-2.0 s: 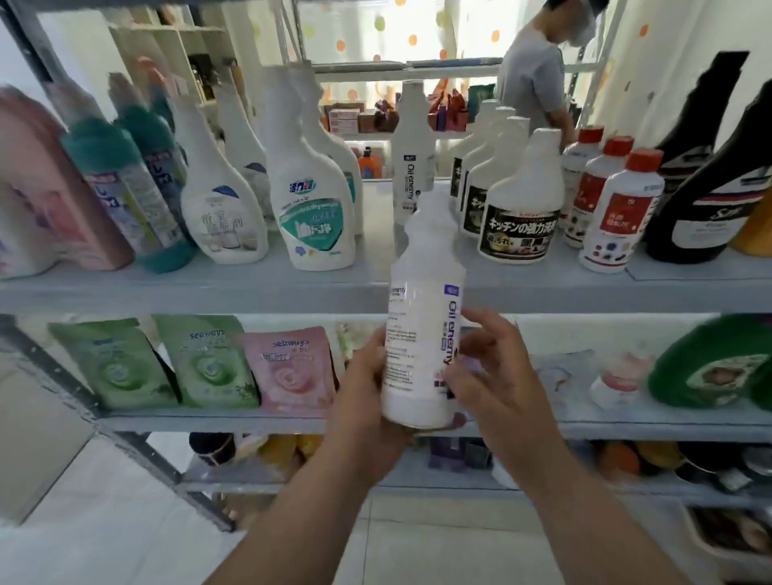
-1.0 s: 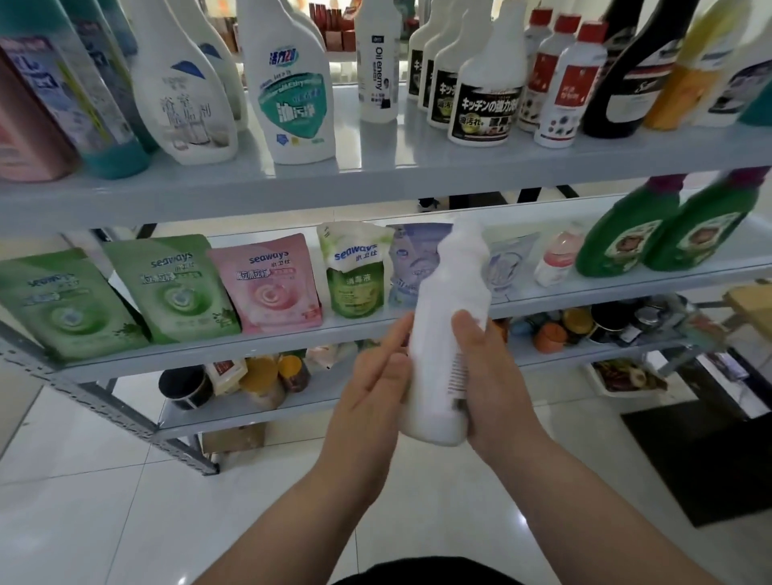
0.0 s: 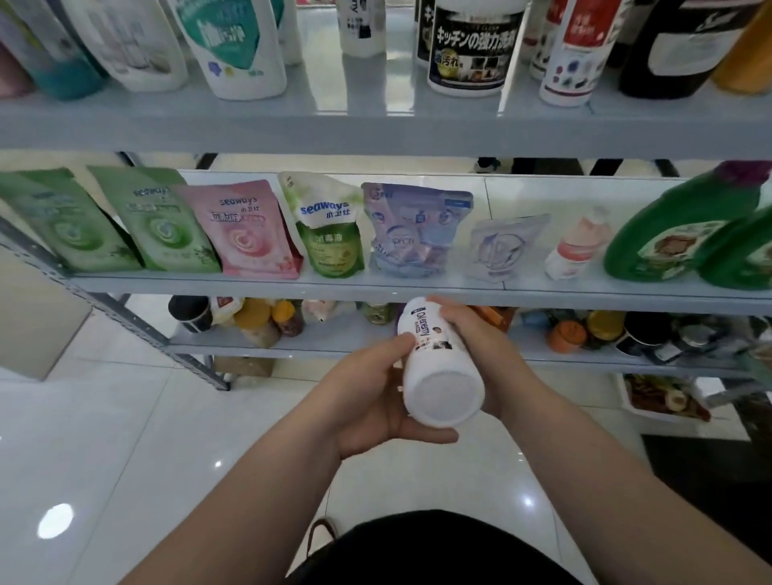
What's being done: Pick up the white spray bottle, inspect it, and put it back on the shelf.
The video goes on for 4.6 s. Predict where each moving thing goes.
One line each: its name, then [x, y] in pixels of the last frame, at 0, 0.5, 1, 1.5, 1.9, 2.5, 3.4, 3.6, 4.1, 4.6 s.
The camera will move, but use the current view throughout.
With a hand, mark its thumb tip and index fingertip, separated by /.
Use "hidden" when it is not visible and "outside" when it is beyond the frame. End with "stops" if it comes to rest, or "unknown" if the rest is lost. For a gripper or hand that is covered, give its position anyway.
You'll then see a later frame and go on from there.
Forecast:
white Oil enemy spray bottle: [437, 359] [404, 323] [320, 367] [240, 365] [203, 290] [343, 48] outside outside outside outside
white Oil enemy spray bottle: [362, 19] [362, 19] [362, 19] [362, 19] [362, 19] [362, 19] outside outside [293, 82] [285, 116]
left hand: [417, 341]/[443, 351] [424, 383]/[390, 317] [322, 424]/[332, 339] [254, 431]/[244, 346] [208, 312]/[238, 281] [299, 84]/[326, 51] [381, 31]/outside [360, 59]/outside [299, 143]/[280, 78] [292, 167]/[277, 112]
right hand: [434, 308]/[422, 297] [432, 278]/[430, 249] [365, 295]/[377, 293] [294, 270]/[300, 296] [228, 297]/[251, 235] [345, 110]/[400, 24] [407, 57]/outside [408, 59]/outside [350, 39]/outside [347, 20]/outside

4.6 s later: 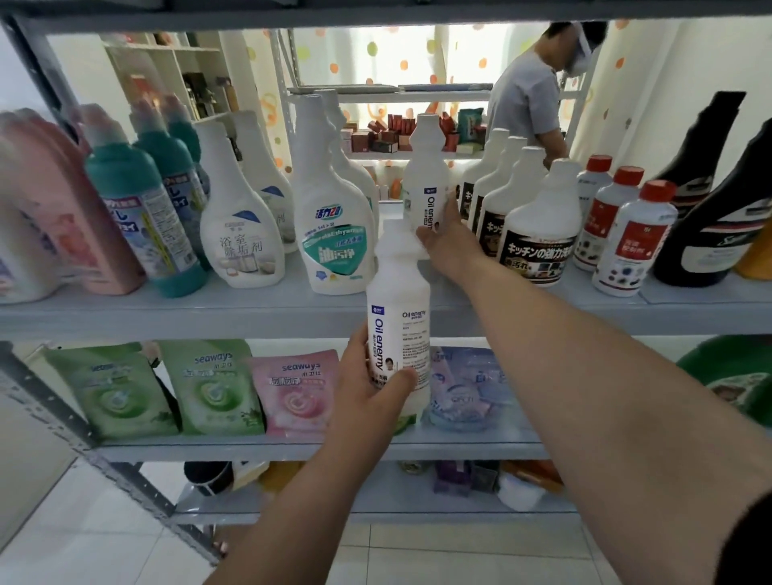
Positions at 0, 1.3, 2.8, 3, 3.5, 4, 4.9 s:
white Oil enemy spray bottle: [398, 323] [511, 561] outside outside outside [334, 532] [461, 219]
left hand: [412, 374]/[396, 324] [434, 561]/[455, 533] outside outside outside outside/[334, 487] [385, 344]/[370, 304]
right hand: [421, 229]/[448, 192] [518, 562]/[485, 509] outside/[612, 570] [621, 547]/[617, 564] [471, 541]/[480, 542] [365, 452]/[356, 422] [440, 253]/[485, 203]

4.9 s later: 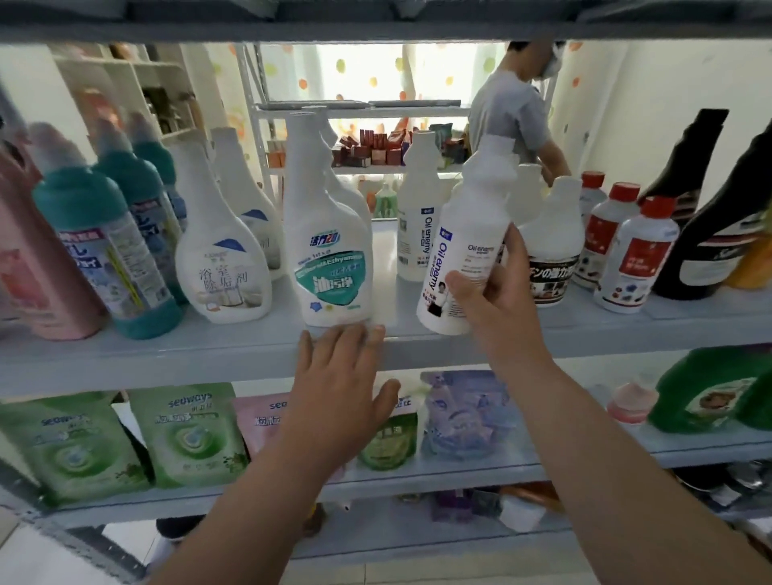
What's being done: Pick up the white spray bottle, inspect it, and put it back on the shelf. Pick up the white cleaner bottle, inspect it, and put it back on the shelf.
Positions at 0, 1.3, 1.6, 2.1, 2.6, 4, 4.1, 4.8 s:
white Oil enemy spray bottle: [467, 241] [425, 239] stops
white cleaner bottle with black label: [551, 247] [551, 247] [551, 247] [547, 252] [668, 350] outside outside outside
left hand: [391, 379]/[369, 334] [405, 403]/[381, 349] [536, 338]/[504, 277] [560, 289]/[524, 265] [713, 390]/[616, 354] outside outside [607, 551]/[648, 568]
right hand: [447, 278]/[490, 223] [555, 362]/[559, 333] [607, 364]/[614, 327] [600, 381]/[608, 328] [676, 365]/[644, 328] outside outside [682, 500]/[618, 478]

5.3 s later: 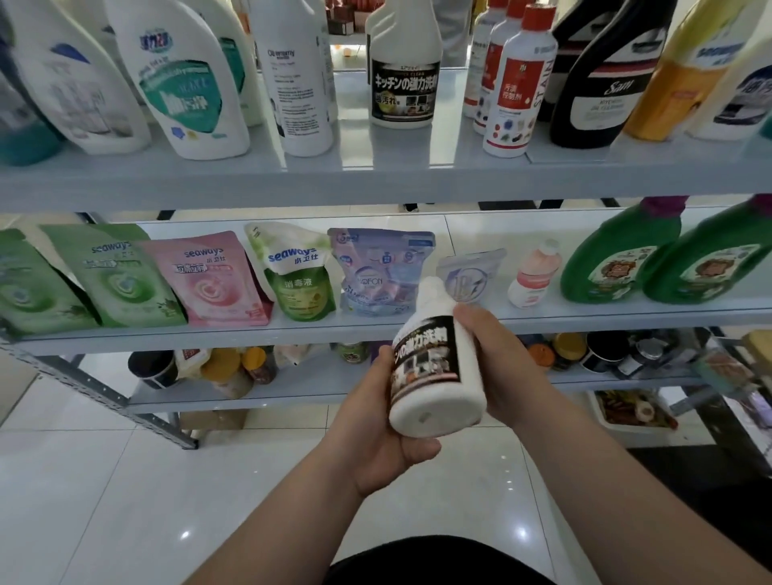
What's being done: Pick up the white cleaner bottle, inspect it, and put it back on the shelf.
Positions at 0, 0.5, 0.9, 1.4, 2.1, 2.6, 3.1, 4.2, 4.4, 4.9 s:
white cleaner bottle with black label: [434, 364] [315, 394] [221, 463] [209, 350] [458, 91] [460, 71] [452, 71] [348, 75] stops
white cleaner bottle with black label: [404, 66] [404, 66] [404, 66] [404, 66] [404, 66] [405, 57] [317, 88] [222, 221] [256, 270] [309, 357]
left hand: [398, 341]/[456, 362] [333, 444]/[309, 368] [215, 493]/[259, 407] [204, 384]/[222, 325] [406, 83]/[397, 50] [420, 92]/[380, 78] [337, 141]/[288, 89] [226, 250]/[220, 219] [250, 296]/[250, 267] [282, 372]/[345, 375]
right hand: [443, 311]/[425, 311] [346, 333]/[370, 354] [246, 379]/[281, 398] [213, 340]/[251, 299] [442, 112]/[504, 65] [436, 113]/[497, 38] [421, 107]/[484, 40] [320, 194]/[326, 174] [287, 259]/[294, 227] [326, 305]/[305, 318]

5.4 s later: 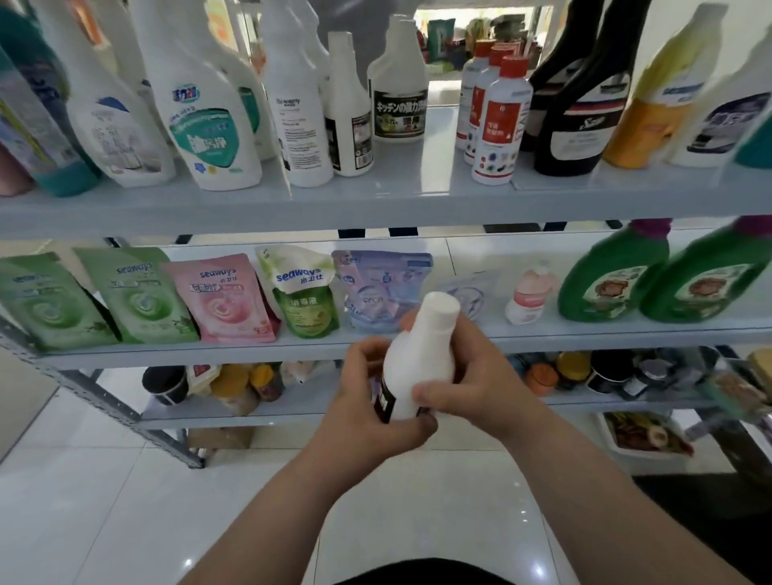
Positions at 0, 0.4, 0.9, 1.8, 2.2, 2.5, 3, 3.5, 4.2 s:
white cleaner bottle with black label: [416, 362] [514, 377] [513, 392] [365, 370] [287, 388] [240, 393] [254, 313] [430, 139] [501, 100]
left hand: [434, 420]/[398, 352] [468, 354]/[518, 368] [526, 389]/[490, 378] [388, 412]/[359, 355] [300, 423]/[302, 351] [248, 425]/[262, 361] [227, 308]/[255, 286] [369, 136]/[390, 116] [436, 97]/[393, 55]
right hand: [411, 387]/[409, 321] [555, 334]/[463, 346] [500, 345]/[489, 327] [387, 311]/[397, 326] [314, 302]/[331, 328] [273, 300]/[295, 324] [260, 320]/[280, 280] [430, 146]/[472, 105] [498, 117]/[536, 59]

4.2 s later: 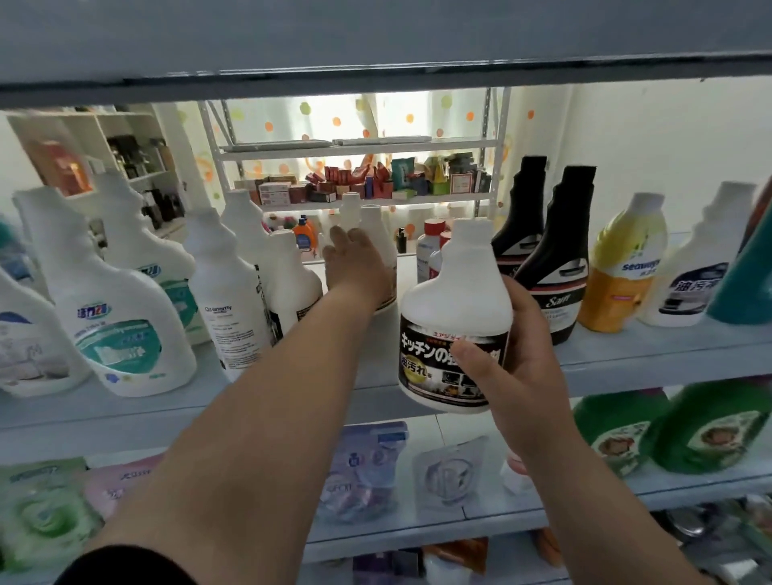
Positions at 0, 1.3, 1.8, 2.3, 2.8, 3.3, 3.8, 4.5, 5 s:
white cleaner bottle with black label: [456, 326] [366, 306] [332, 263] [321, 255] [321, 255] [321, 255] hidden hidden hidden
white cleaner bottle with black label: [365, 259] [270, 356] [272, 351] [266, 354] [249, 487] outside outside outside outside
left hand: [393, 267]/[346, 230] [283, 394]/[244, 339] [286, 393]/[241, 337] [282, 397]/[240, 341] [240, 551]/[240, 463] outside outside outside outside
right hand: [455, 340]/[488, 274] [352, 315]/[390, 275] [330, 283]/[348, 249] [335, 355]/[344, 350] [279, 505]/[292, 450] outside outside outside outside

